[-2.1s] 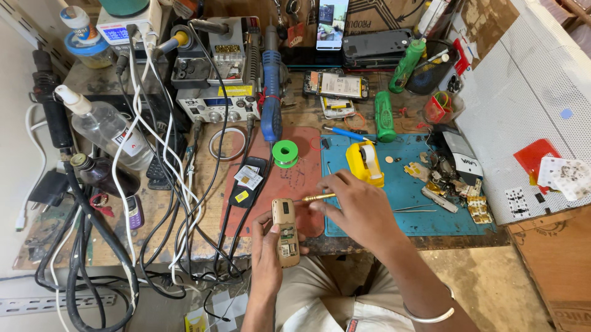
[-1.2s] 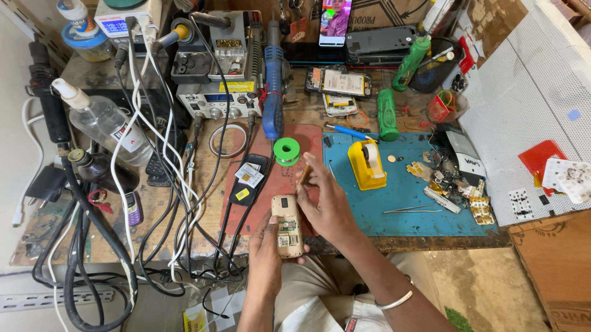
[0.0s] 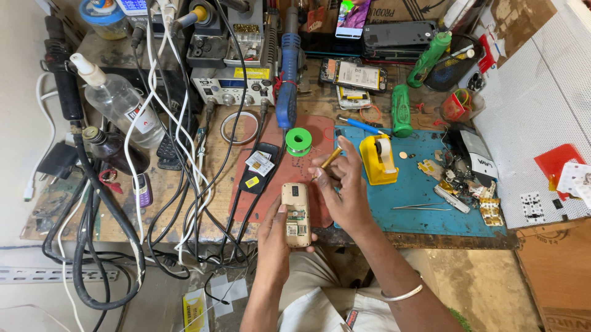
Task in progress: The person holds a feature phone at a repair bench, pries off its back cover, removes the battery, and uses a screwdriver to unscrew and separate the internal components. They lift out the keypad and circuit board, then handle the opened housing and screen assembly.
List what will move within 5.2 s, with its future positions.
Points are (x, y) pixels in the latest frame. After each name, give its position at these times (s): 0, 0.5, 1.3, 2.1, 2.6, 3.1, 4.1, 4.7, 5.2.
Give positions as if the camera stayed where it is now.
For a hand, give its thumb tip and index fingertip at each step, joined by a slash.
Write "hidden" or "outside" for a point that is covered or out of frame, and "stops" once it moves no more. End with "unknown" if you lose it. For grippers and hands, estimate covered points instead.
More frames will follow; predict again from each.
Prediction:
beige feature phone: (296, 215) (295, 197) (281, 208) (299, 213) (301, 210) (300, 207) (300, 205) stops
gold precision screwdriver: (328, 162) (360, 165) (332, 166) (313, 178) (346, 172) (343, 180) (333, 180) (335, 177) (340, 175)
left hand: (282, 207)/(289, 191) (302, 211)/(297, 189) (263, 207)/(284, 197) (286, 210)/(296, 194) (303, 215)/(284, 197) (306, 225)/(287, 196) (302, 222)/(286, 196) stops
right hand: (320, 173)/(341, 139) (349, 171)/(381, 147) (325, 173)/(332, 165) (310, 188)/(317, 168) (339, 177)/(362, 151) (338, 187)/(354, 163) (325, 189)/(344, 165) (331, 186)/(346, 158) (334, 186)/(356, 157)

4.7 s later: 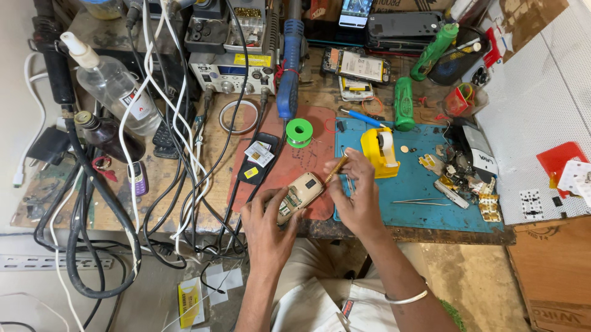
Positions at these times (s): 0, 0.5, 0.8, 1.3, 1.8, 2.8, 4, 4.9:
beige feature phone: (298, 196) (300, 195) (300, 193) (301, 193) (293, 190) (287, 185) (315, 192) (307, 200)
gold precision screwdriver: (335, 170) (340, 168) (333, 177) (358, 167) (353, 173) (327, 172) (332, 163) (312, 168)
left hand: (301, 214)/(285, 188) (304, 211)/(287, 186) (306, 214)/(276, 181) (297, 216)/(267, 177) (290, 212)/(275, 183) (283, 203)/(266, 182) (318, 219)/(289, 182) (313, 219)/(285, 185)
right hand: (331, 178)/(347, 150) (334, 179)/(357, 150) (325, 191)/(347, 161) (349, 179)/(372, 149) (343, 184)/(351, 154) (321, 178)/(334, 141) (323, 172)/(338, 142) (309, 180)/(310, 152)

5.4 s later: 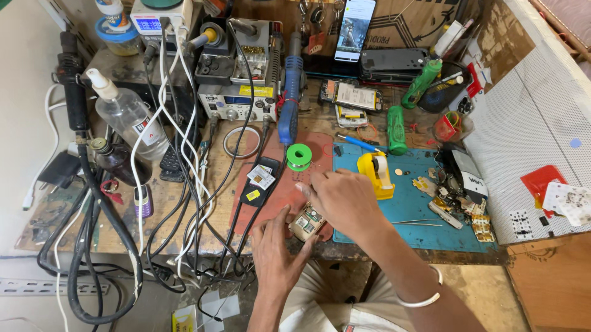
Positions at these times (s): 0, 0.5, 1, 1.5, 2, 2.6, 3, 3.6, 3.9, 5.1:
right hand: (301, 188)/(321, 189) (307, 201)/(318, 197) (308, 203)/(305, 195) (313, 201)/(318, 200) (308, 204)/(304, 202) (298, 210)/(300, 187) (301, 186)/(303, 174) (303, 202)/(311, 180) (314, 193)/(314, 166) (305, 206)/(322, 185)

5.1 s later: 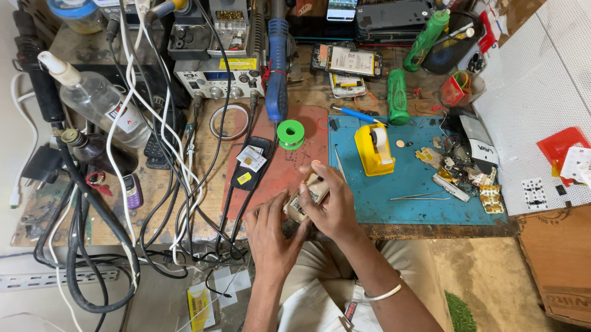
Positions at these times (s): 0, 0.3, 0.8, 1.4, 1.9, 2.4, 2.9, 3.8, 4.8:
beige feature phone: (307, 198) (305, 201) (304, 199) (304, 200) (305, 199) (307, 199) (308, 198) (315, 175) (308, 196)
gold precision screwdriver: (309, 176) (307, 173) (306, 177) (308, 172) (310, 173) (318, 167) (328, 166) (340, 196) (336, 198)
left hand: (308, 221)/(284, 189) (308, 222)/(285, 189) (308, 221)/(287, 190) (308, 221)/(287, 190) (311, 220)/(280, 185) (313, 220)/(279, 184) (312, 220)/(279, 185) (307, 211)/(301, 201) (309, 214)/(281, 183)
right hand: (302, 186)/(317, 164) (295, 189)/(313, 166) (294, 189)/(314, 164) (299, 183)/(312, 163) (302, 182)/(318, 157) (310, 184)/(331, 151) (320, 179)/(350, 147) (335, 194)/(334, 183) (326, 194)/(327, 183)

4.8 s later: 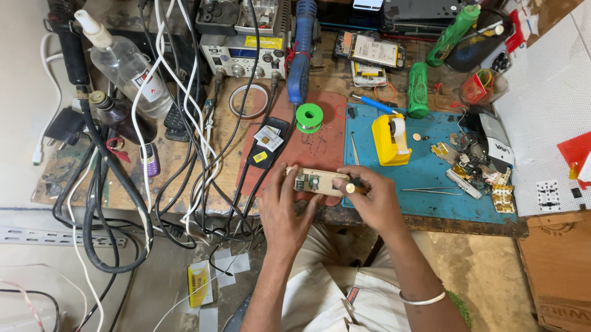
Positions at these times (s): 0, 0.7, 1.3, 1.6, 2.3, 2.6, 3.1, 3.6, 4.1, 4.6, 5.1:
beige feature phone: (319, 182) (317, 182) (309, 185) (322, 181) (324, 181) (324, 182) (325, 182) (329, 178) (330, 177) (331, 179) (328, 182)
gold precision screwdriver: (346, 186) (307, 150) (287, 152) (367, 153) (385, 171) (387, 171) (387, 171) (360, 173) (347, 171) (323, 169) hidden
left hand: (318, 200)/(294, 167) (323, 199)/(292, 166) (324, 199)/(290, 168) (320, 198)/(290, 165) (315, 201)/(283, 166) (315, 202)/(283, 166) (316, 202)/(285, 166) (331, 205)/(296, 172) (324, 207)/(292, 167) stops
right hand: (337, 181)/(339, 171) (315, 140)/(317, 135) (288, 153)/(282, 144) (357, 158)/(358, 149) (381, 183)/(372, 165) (381, 180)/(373, 164) (382, 182)/(373, 164) (357, 186)/(357, 167) (340, 182)/(360, 150) (321, 179)/(327, 150) (301, 168)/(320, 169)

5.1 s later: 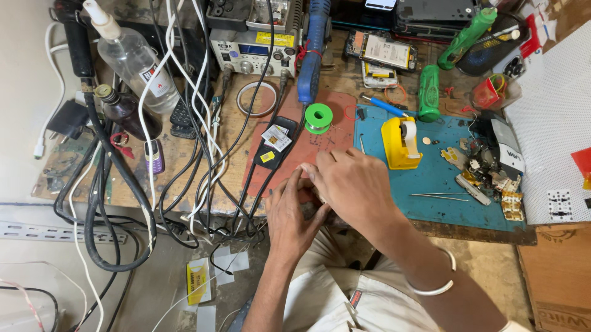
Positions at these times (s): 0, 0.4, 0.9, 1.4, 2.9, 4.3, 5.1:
beige feature phone: (334, 184) (332, 186) (329, 189) hidden (337, 182) (342, 172) (348, 169)
left hand: (328, 208)/(298, 167) (324, 207)/(295, 168) (331, 208)/(296, 165) (330, 206)/(296, 166) (333, 210)/(298, 169) (327, 204)/(304, 167) (325, 207)/(313, 173)
right hand: (309, 169)/(327, 171) (315, 185)/(319, 181) (315, 176)/(335, 172) (304, 181)/(300, 160) (342, 192)/(345, 170) (340, 199)/(336, 189) (326, 209)/(334, 184)

